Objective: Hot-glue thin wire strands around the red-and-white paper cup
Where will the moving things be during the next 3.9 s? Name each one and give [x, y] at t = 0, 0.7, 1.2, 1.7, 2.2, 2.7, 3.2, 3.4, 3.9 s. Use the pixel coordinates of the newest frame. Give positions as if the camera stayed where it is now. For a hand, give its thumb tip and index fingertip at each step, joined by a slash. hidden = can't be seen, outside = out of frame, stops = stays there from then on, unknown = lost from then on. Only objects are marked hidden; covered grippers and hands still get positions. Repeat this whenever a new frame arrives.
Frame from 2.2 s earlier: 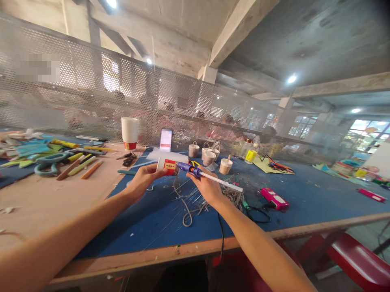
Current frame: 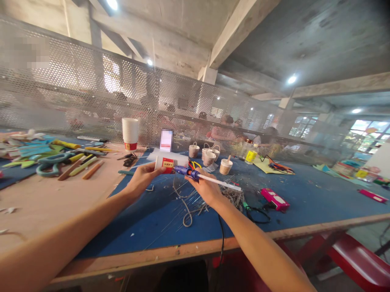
red-and-white paper cup: [166, 165] [163, 165] [165, 165] [165, 168] [165, 168] [169, 174] stops
blue hot glue gun: [190, 173] [203, 168] [201, 176] [203, 177] [204, 178] hidden hidden hidden hidden
left hand: [168, 168]/[171, 166] [165, 165]/[166, 164] [165, 165]/[167, 165] [166, 166]/[168, 165] [166, 168]/[167, 167] [171, 172]/[172, 173] stops
right hand: [186, 178]/[191, 175] [199, 173]/[201, 176] [196, 180]/[207, 186] [179, 176]/[182, 172] [175, 174]/[178, 175] [179, 170]/[180, 172] stops

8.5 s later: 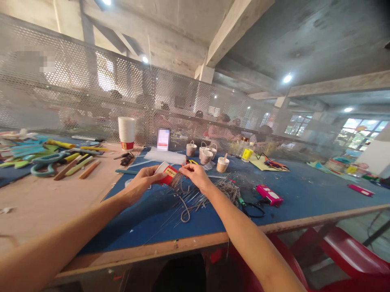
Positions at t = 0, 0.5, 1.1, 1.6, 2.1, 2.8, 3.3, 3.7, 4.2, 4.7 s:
red-and-white paper cup: [168, 174] [166, 168] [164, 169] [166, 172] [168, 175] [168, 177] [168, 179] [168, 178] [164, 172] [158, 166]
left hand: [169, 172]/[171, 175] [165, 168]/[169, 167] [165, 167]/[166, 168] [166, 170]/[167, 172] [170, 173]/[170, 176] [171, 176]/[172, 177] [171, 176]/[172, 179] [171, 176]/[171, 179] [168, 171]/[168, 172] [161, 165]/[161, 165]
right hand: [179, 169]/[181, 172] [176, 169]/[177, 165] [171, 179]/[173, 164] [178, 170]/[176, 170] [180, 167]/[180, 170] [180, 169]/[181, 172] [180, 170]/[181, 173] [180, 171]/[180, 173] [180, 167]/[179, 171] [172, 181]/[173, 182]

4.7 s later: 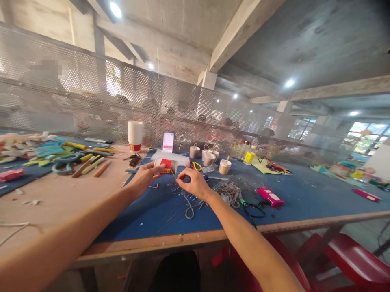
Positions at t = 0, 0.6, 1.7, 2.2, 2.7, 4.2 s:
blue hot glue gun: [204, 177] [204, 177] [207, 157] [197, 155] [193, 165] [186, 172]
right hand: [177, 181]/[178, 182] [210, 172]/[209, 174] [206, 164]/[204, 166] [192, 161]/[191, 164] [186, 170]/[187, 173] [183, 178]/[189, 177]

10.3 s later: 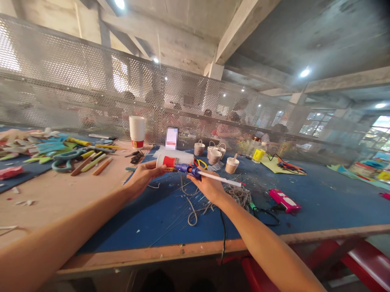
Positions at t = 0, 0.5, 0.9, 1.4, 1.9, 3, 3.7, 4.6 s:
red-and-white paper cup: [168, 163] [167, 162] [166, 162] [165, 161] [167, 163] [172, 168] [176, 173] [176, 174]
blue hot glue gun: [191, 170] [190, 171] [199, 159] [205, 166] [202, 173] hidden hidden hidden
left hand: [169, 167]/[170, 165] [167, 165]/[168, 164] [166, 164]/[167, 163] [165, 163]/[165, 162] [167, 164]/[168, 163] [172, 169]/[174, 168] [175, 174]/[177, 173] [177, 175]/[179, 175]
right hand: [188, 177]/[194, 174] [187, 178]/[191, 172] [195, 167]/[197, 171] [200, 170]/[203, 177] [201, 175]/[211, 183] [185, 167]/[186, 170] stops

